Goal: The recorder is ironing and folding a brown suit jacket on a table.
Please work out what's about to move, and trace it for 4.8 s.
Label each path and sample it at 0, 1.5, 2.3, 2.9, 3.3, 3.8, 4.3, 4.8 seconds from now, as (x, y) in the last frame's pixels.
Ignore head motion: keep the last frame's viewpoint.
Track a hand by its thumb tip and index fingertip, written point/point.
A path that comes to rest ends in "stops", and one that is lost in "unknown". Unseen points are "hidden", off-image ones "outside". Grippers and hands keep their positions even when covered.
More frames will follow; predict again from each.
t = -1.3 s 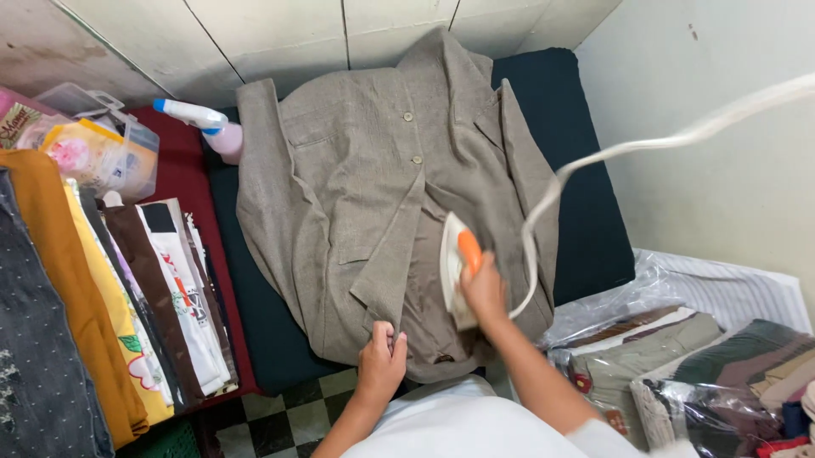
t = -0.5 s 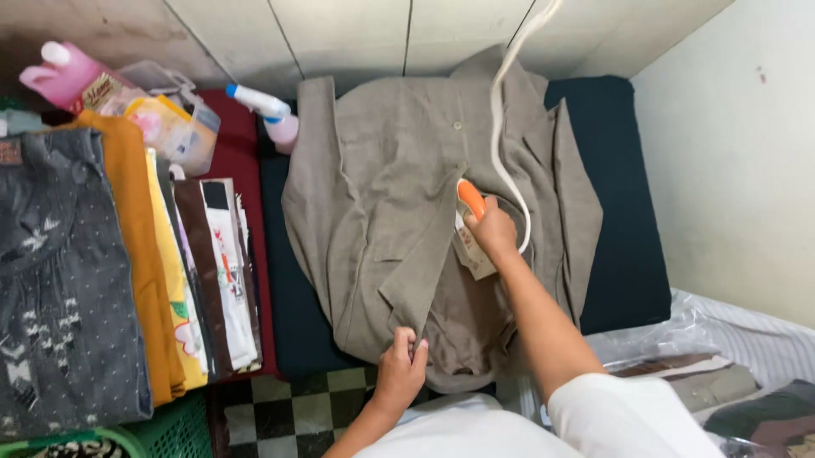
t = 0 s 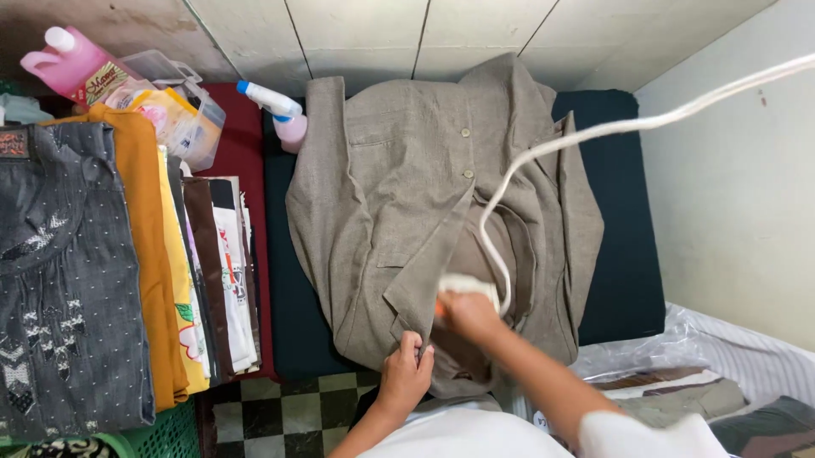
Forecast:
white and orange iron: (463, 298) (457, 329) (473, 323) (496, 276) (619, 237) (651, 200) stops
left hand: (429, 348)/(417, 345) (423, 353)/(410, 350) (419, 357)/(406, 354) (423, 357)/(411, 349) (424, 363)/(412, 349) (419, 374)/(408, 364) (418, 381)/(408, 372) (387, 371)/(369, 371)
right hand: (443, 312)/(446, 303) (435, 343)/(439, 329) (476, 325)/(485, 317) (498, 262)/(506, 249) (622, 238)/(631, 226) (590, 209)/(609, 206) (541, 278)/(544, 278) (512, 335)/(530, 327)

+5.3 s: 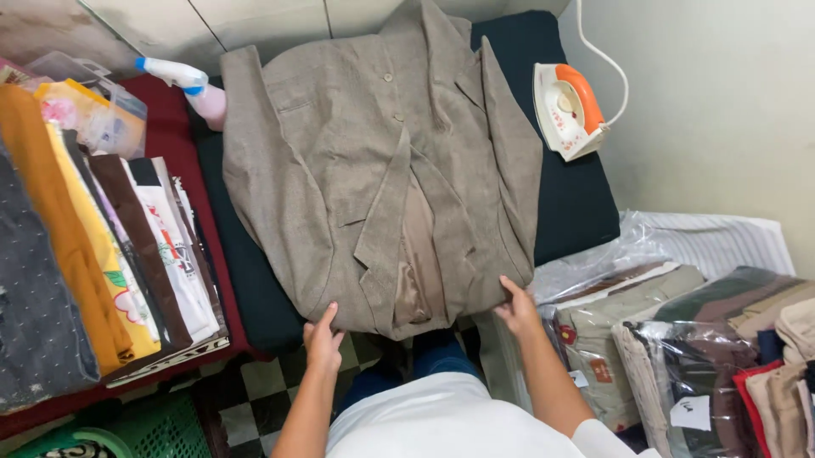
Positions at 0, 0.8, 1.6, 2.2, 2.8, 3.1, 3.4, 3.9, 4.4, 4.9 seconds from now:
brown suit jacket: (388, 172) (577, 178) outside (400, 155) (403, 160) (401, 161) (401, 163) (403, 155) stops
left hand: (333, 304)/(326, 307) (85, 269)/(108, 184) outside (349, 297)/(349, 288) (418, 262)/(410, 249) (416, 258)/(406, 244) (427, 269)/(420, 243) (423, 178)/(411, 149) (422, 158)/(405, 132) (423, 158)/(409, 133)
right hand: (504, 279)/(509, 278) outside outside (529, 241)/(531, 236) (460, 233)/(463, 218) (465, 220)/(469, 209) (454, 237)/(453, 215) (455, 158)/(451, 141) (452, 98)/(450, 86) (422, 71)/(428, 67)

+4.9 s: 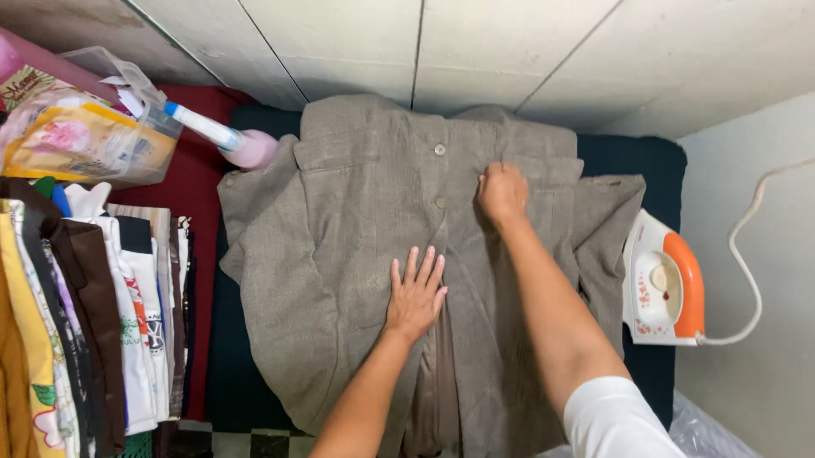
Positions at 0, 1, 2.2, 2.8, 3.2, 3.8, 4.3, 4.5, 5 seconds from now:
brown suit jacket: (427, 274) (426, 283) (407, 291) (424, 276) (412, 289) (410, 282) (403, 300) stops
white and orange iron: (662, 282) (662, 282) (579, 335) (401, 339) (405, 329) (412, 315) (430, 381) (485, 393) (498, 432)
left hand: (447, 288)/(441, 255) (452, 273)/(449, 240) (383, 456)/(362, 428) outside/(386, 456) outside outside (386, 447)/outside (412, 445)/(411, 449) (464, 406)/(458, 406)
right hand: (485, 175)/(493, 173) (470, 364)/(480, 349) (583, 347)/(607, 337) (403, 339)/(425, 333) (407, 331)/(430, 326) (417, 313)/(438, 305) (442, 393)/(454, 383) (490, 410)/(508, 397) (504, 444)/(524, 430)

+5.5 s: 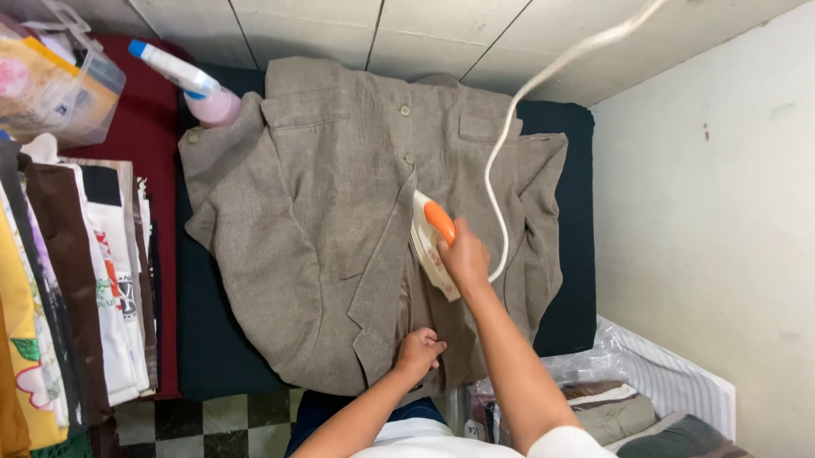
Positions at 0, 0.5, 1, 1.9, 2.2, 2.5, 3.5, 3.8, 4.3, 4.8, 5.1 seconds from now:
white and orange iron: (437, 242) (439, 236) (436, 235) (409, 303) (400, 284) (412, 276) (419, 280) (411, 308) (405, 272) (389, 286) (414, 289)
left hand: (444, 342)/(438, 341) (443, 350)/(438, 350) (365, 338)/(345, 317) (370, 335)/(365, 345) (368, 339)/(361, 349) (368, 339)/(360, 349) (369, 340)/(368, 345) (368, 342)/(363, 350) stops
right hand: (444, 243)/(457, 232) (448, 239)/(461, 227) (446, 238)/(459, 228) (427, 312)/(435, 290) (412, 284)/(417, 277) (432, 276)/(434, 267) (435, 283)/(432, 266) (427, 318)/(424, 303) (426, 275)/(427, 264) (406, 294)/(402, 280) (427, 298)/(426, 282)

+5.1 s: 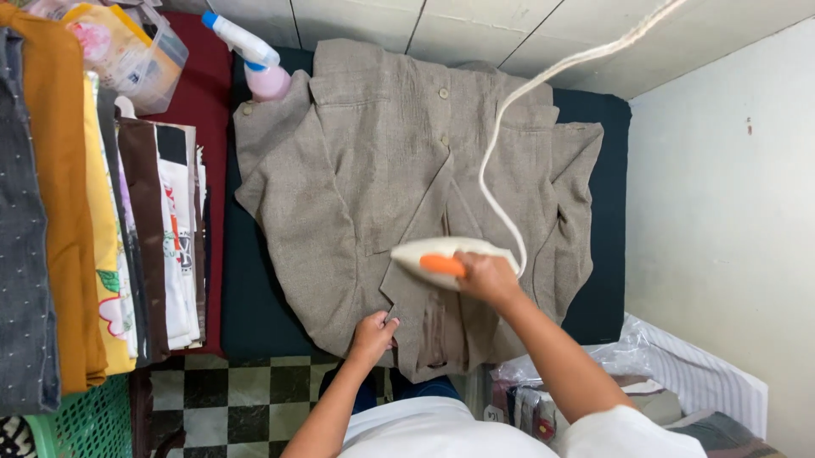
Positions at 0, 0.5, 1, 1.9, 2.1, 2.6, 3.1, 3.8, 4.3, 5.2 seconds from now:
brown suit jacket: (424, 204) (415, 199) (422, 197) (418, 198) (420, 196) (415, 202) (448, 200) (419, 187) stops
white and orange iron: (448, 262) (450, 250) (459, 255) (598, 286) (607, 302) (607, 302) (607, 302) (607, 302) (607, 302) (471, 273)
left hand: (397, 318)/(392, 327) (393, 318)/(393, 324) (398, 325)/(385, 307) (387, 364)/(395, 354) (384, 365)/(394, 354) (325, 329)/(295, 319) (287, 246)/(272, 209) (356, 307)/(353, 297) (405, 343)/(392, 305) (439, 347)/(440, 327)
right hand: (459, 274)/(459, 259) (463, 265)/(454, 242) (467, 261)/(468, 251) (603, 286)/(619, 283) (569, 285)/(576, 273) (534, 324)/(544, 327) (652, 256)/(641, 236) (482, 302)/(489, 299) (540, 303)/(548, 296) (476, 268)/(496, 260)

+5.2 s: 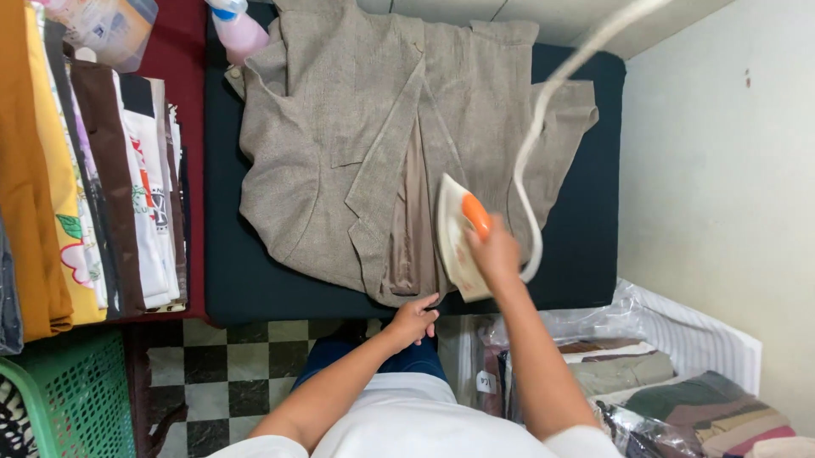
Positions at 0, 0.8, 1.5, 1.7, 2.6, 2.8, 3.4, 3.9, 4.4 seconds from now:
brown suit jacket: (410, 153) (407, 145) (408, 142) (408, 144) (403, 149) (403, 147) (395, 140) (405, 148) (405, 145)
white and orange iron: (465, 235) (454, 243) (450, 234) (451, 237) (393, 231) (366, 211) (365, 234) (366, 231) (367, 243)
left hand: (436, 314)/(437, 296) (390, 279)/(372, 269) (381, 286)/(379, 254) (383, 290)/(378, 257) (389, 302)/(373, 317) (389, 296)/(382, 314) (330, 277)/(327, 279) (314, 261)/(313, 267) (316, 260)/(313, 266)
right hand: (470, 231)/(489, 222) (457, 245)/(475, 237) (456, 235)/(474, 226) (456, 236)/(473, 228) (401, 223)/(416, 210) (366, 201)/(385, 191) (371, 228)/(385, 212) (371, 230)/(385, 217) (371, 240)/(386, 226)

